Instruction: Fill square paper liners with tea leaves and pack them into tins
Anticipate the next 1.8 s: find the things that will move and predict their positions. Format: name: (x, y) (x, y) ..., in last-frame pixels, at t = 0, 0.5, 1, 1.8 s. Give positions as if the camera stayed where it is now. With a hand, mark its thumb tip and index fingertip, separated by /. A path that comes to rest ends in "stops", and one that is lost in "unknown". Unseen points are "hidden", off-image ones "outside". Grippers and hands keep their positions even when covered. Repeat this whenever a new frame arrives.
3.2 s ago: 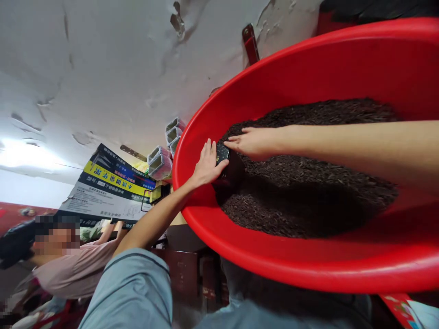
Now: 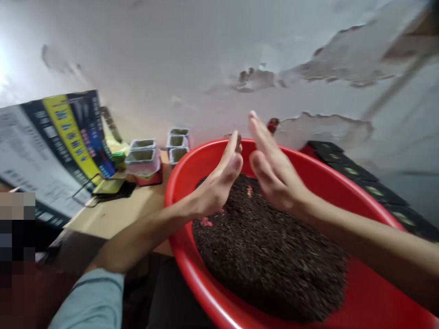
open red tin with plastic liner: (144, 167) (144, 167) (139, 165) (260, 159)
left hand: (233, 151)/(239, 125) (114, 141)/(131, 136) (123, 167)/(124, 161) (258, 132)/(247, 146)
right hand: (246, 152)/(249, 110) (121, 143)/(127, 139) (146, 163)/(147, 164) (284, 175)/(276, 172)

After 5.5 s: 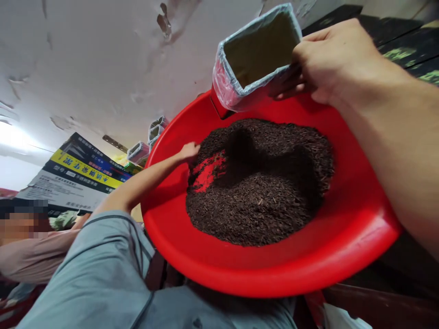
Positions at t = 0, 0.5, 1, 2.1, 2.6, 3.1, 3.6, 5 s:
open red tin with plastic liner: (252, 68) (250, 75) hidden (199, 164) stops
left hand: (204, 137)/(205, 140) (235, 158)/(237, 162) (179, 135)/(179, 131) (177, 129)/(175, 117) (182, 133)/(184, 120) (182, 135)/(185, 122) (179, 137)/(184, 130) (179, 145)/(185, 137)

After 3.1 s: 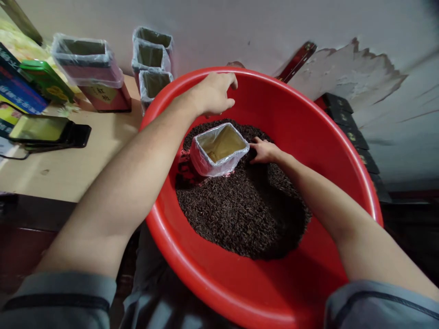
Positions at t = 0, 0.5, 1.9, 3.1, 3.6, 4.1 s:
left hand: (229, 105)/(236, 89) (220, 104)/(227, 98) (206, 113)/(213, 105) (207, 114)/(212, 105) stops
right hand: (248, 164)/(243, 147) (249, 161)/(244, 149) (240, 138)/(224, 127) unknown

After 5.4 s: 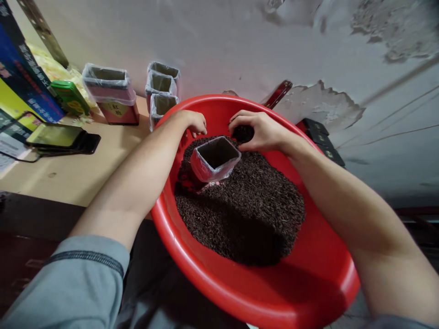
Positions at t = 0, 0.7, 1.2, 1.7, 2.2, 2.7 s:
right hand: (238, 146)/(229, 137) (211, 166)/(210, 165) unknown

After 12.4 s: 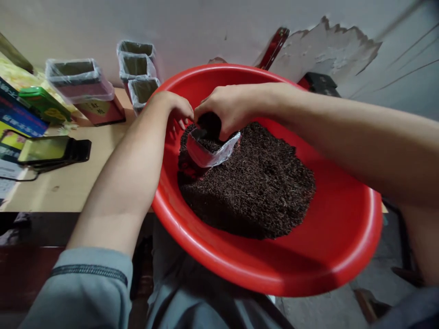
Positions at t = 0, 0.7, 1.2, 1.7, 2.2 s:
right hand: (213, 140)/(198, 126) (201, 124)/(197, 117) (216, 127)/(199, 126) (209, 130)/(197, 124) (260, 143)/(256, 133)

